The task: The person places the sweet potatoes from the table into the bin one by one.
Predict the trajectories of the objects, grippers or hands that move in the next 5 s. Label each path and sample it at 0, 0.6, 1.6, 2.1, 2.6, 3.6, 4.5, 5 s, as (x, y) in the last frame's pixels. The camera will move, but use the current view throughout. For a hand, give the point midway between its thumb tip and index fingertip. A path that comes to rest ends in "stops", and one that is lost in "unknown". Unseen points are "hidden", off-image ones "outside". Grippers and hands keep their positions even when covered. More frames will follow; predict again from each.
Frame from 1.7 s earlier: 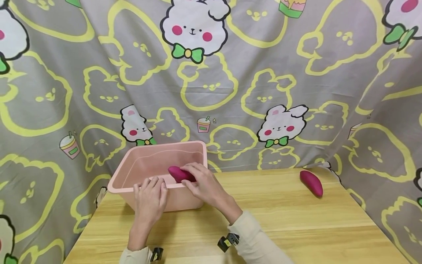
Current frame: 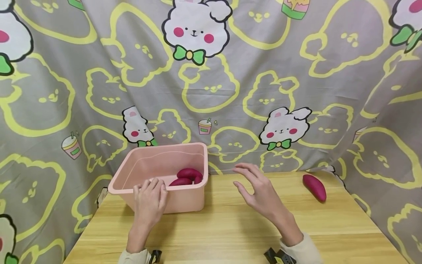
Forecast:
right hand: (234, 178) (258, 168) (301, 160) (311, 162) (317, 168) (317, 183) stops

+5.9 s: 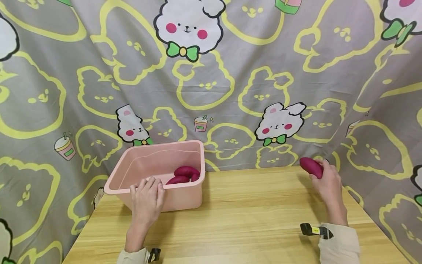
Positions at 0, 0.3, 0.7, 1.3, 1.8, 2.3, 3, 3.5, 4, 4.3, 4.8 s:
purple sweet potato: (312, 168) (312, 166) (313, 162) (311, 159) (308, 158) (304, 155) (293, 155) (285, 154) (277, 155) (269, 156) (259, 159)
right hand: (317, 169) (317, 167) (318, 162) (317, 159) (314, 157) (308, 156) (296, 155) (288, 155) (279, 156) (272, 157) (263, 160)

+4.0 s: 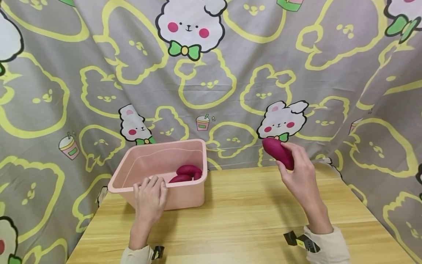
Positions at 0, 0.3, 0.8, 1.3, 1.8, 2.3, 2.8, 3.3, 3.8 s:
purple sweet potato: (279, 153) (272, 155) (261, 157) (253, 159) (242, 162) (228, 158) (210, 160) (196, 163) (190, 168)
right hand: (282, 154) (274, 156) (265, 159) (256, 162) (244, 165) (229, 161) (213, 162) (199, 164) (192, 168)

